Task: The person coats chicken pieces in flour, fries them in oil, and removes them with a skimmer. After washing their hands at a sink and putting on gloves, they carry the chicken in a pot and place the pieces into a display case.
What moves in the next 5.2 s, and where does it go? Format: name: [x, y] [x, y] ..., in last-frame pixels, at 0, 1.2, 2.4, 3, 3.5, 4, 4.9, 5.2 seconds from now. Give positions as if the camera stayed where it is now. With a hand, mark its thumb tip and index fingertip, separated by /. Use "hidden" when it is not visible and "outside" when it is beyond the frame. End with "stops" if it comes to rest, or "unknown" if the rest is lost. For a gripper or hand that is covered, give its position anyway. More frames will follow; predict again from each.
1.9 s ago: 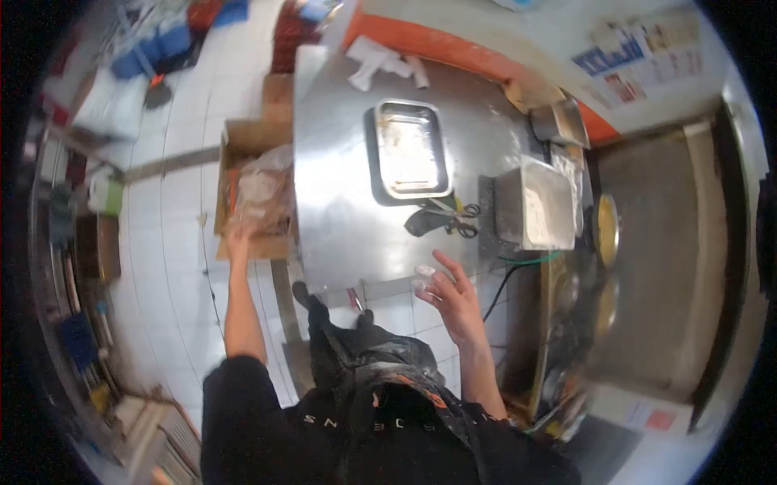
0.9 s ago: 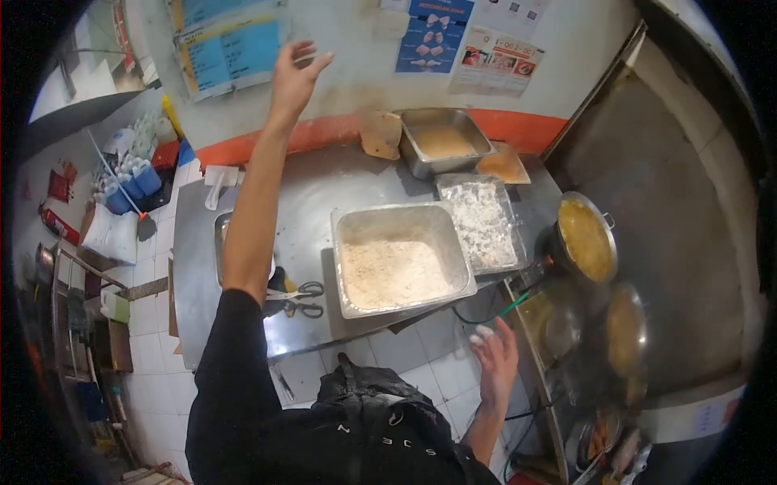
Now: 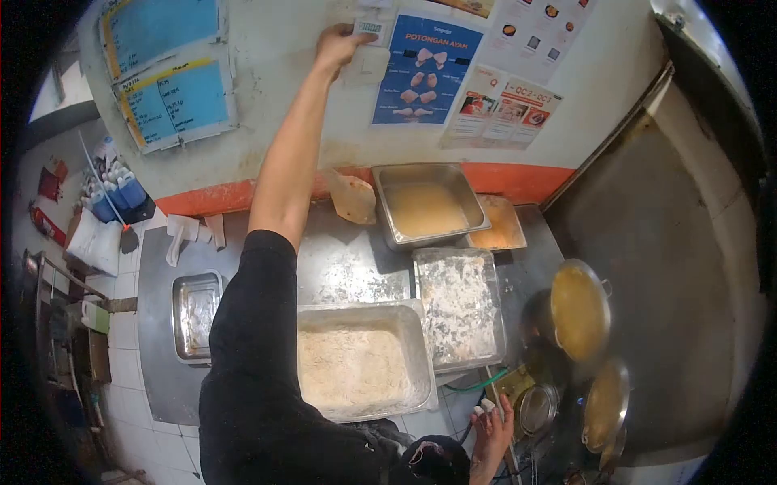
long-handled wire mesh skimmer: [537, 415] [537, 415] [537, 415] [537, 415] [537, 415] [537, 415] [548, 419] [571, 412]
left hand: [372, 38]/[360, 34] [365, 36]/[362, 35] [369, 35]/[364, 38] [355, 32]/[359, 36] [343, 49]/[340, 45] [383, 119]/[384, 94] [556, 415]/[552, 410] [563, 411]/[558, 403]
right hand: [499, 410]/[504, 399] [500, 398]/[504, 389] [498, 405]/[503, 395] [497, 407]/[502, 396] [497, 413]/[503, 403] [533, 478]/[543, 478] [539, 473]/[533, 473] outside/[554, 483]

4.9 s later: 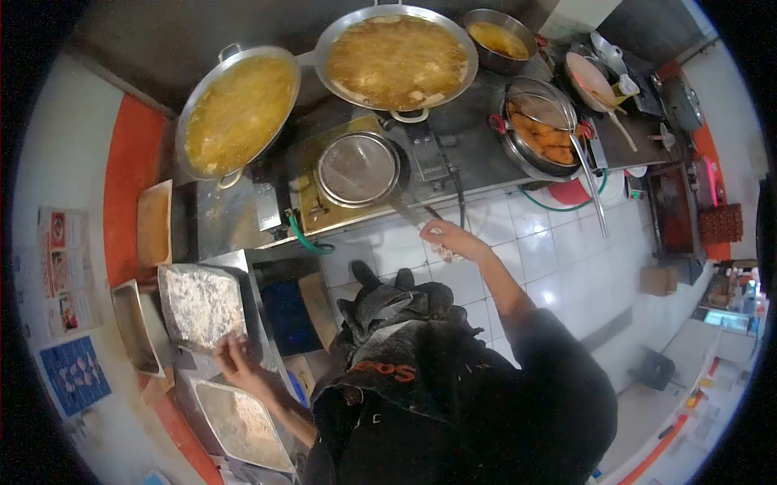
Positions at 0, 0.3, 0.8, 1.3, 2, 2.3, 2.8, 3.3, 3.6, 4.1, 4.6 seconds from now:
long-handled wire mesh skimmer: [363, 171] [344, 154] [458, 13] [460, 52] [415, 85] [410, 76] [433, 59] [445, 33] [458, 10] [456, 52] [415, 91]
left hand: [229, 340]/[227, 337] [266, 259]/[260, 258] [279, 232]/[274, 231] [346, 300]/[344, 302] [345, 296]/[350, 296] [347, 302]/[350, 303] [336, 288]/[337, 288] [341, 296]/[345, 292] [337, 294]/[343, 295] [337, 288]/[341, 288] [342, 298]/[347, 298]
right hand: [424, 236]/[425, 237] [442, 245]/[437, 245] [480, 77]/[486, 63] [484, 74]/[484, 73] [432, 93]/[430, 93] [433, 90]/[428, 91] [462, 101]/[459, 99] [465, 80]/[465, 77] [492, 70]/[494, 55] [478, 81]/[481, 78] [423, 94]/[419, 97]

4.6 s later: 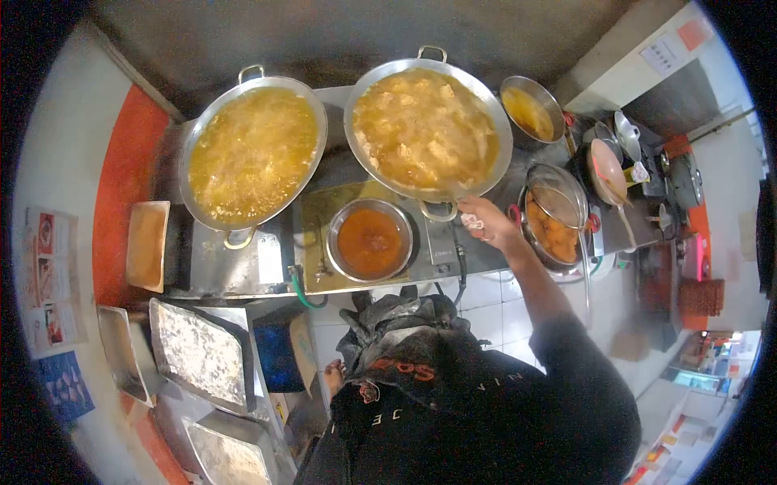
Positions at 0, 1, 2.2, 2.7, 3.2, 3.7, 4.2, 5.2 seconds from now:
long-handled wire mesh skimmer: [444, 176] [450, 148] [449, 131] [458, 133] [481, 125] [493, 123] [456, 145] [468, 139]
right hand: [462, 206]/[456, 205] [493, 217]/[485, 207] [470, 195]/[468, 191] [490, 208]/[491, 190] [534, 228]/[538, 197] [512, 189]/[507, 178] [472, 189]/[466, 184] [488, 193]/[481, 186]

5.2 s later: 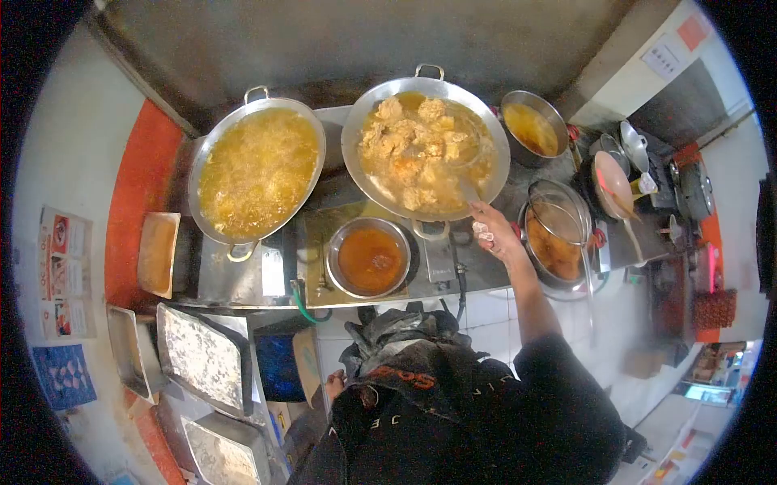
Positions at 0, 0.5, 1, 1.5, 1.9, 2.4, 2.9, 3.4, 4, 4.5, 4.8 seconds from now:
long-handled wire mesh skimmer: [456, 158] [487, 133] [427, 123] [492, 114] [465, 182] [419, 204] [385, 165] [408, 161] [458, 174] [483, 158] [501, 148]
right hand: [476, 212]/[470, 204] [514, 214]/[514, 199] [494, 223]/[493, 198] [524, 200]/[529, 177] [491, 234]/[490, 234] [439, 239]/[431, 234] [409, 212]/[405, 211] [449, 231]/[444, 225] [488, 248]/[486, 243] [514, 248]/[515, 239] [537, 238]/[537, 229]

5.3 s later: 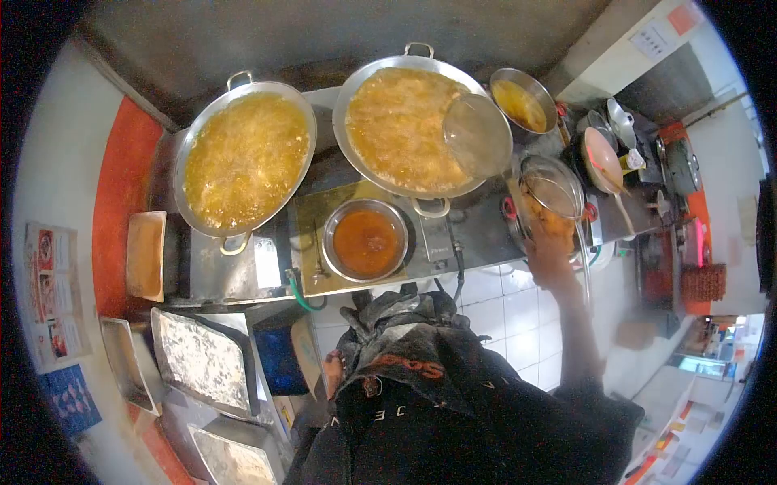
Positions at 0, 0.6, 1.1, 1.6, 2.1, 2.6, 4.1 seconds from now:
long-handled wire mesh skimmer: [480, 139] [488, 136] [489, 104] [446, 115] [432, 137] [424, 122] [367, 245]
left hand: [335, 350]/[338, 349] [335, 351]/[339, 352] [331, 350]/[335, 350] [338, 359]/[341, 358] [328, 350]/[331, 350] [334, 370]/[338, 372] [327, 381]/[327, 380]
right hand: [533, 244]/[533, 229] [529, 237]/[528, 218] [527, 203]/[527, 187] [529, 221]/[522, 201] [511, 250]/[509, 225] [469, 250]/[464, 233] [423, 321]/[417, 317]

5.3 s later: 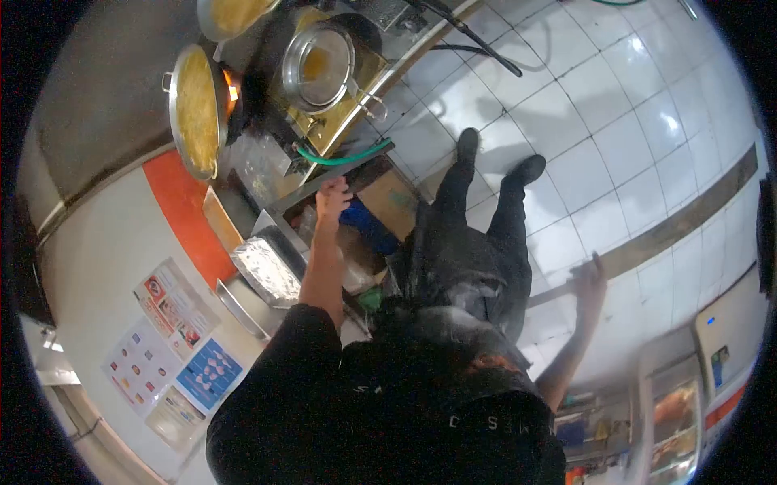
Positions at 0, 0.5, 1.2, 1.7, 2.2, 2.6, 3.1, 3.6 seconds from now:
left hand: [341, 179]/[344, 181] [295, 177]/[303, 174] [297, 174]/[302, 173] [298, 174]/[301, 174] [298, 174]/[300, 175] [305, 186]/[308, 182] [356, 217]/[353, 209] [404, 185]/[399, 174]
right hand: [587, 265]/[595, 254] [563, 284]/[570, 276] [550, 271]/[558, 264] [545, 279]/[554, 269] [542, 275]/[549, 267] [532, 242]/[542, 227] [502, 187]/[515, 159] [578, 288]/[587, 276]

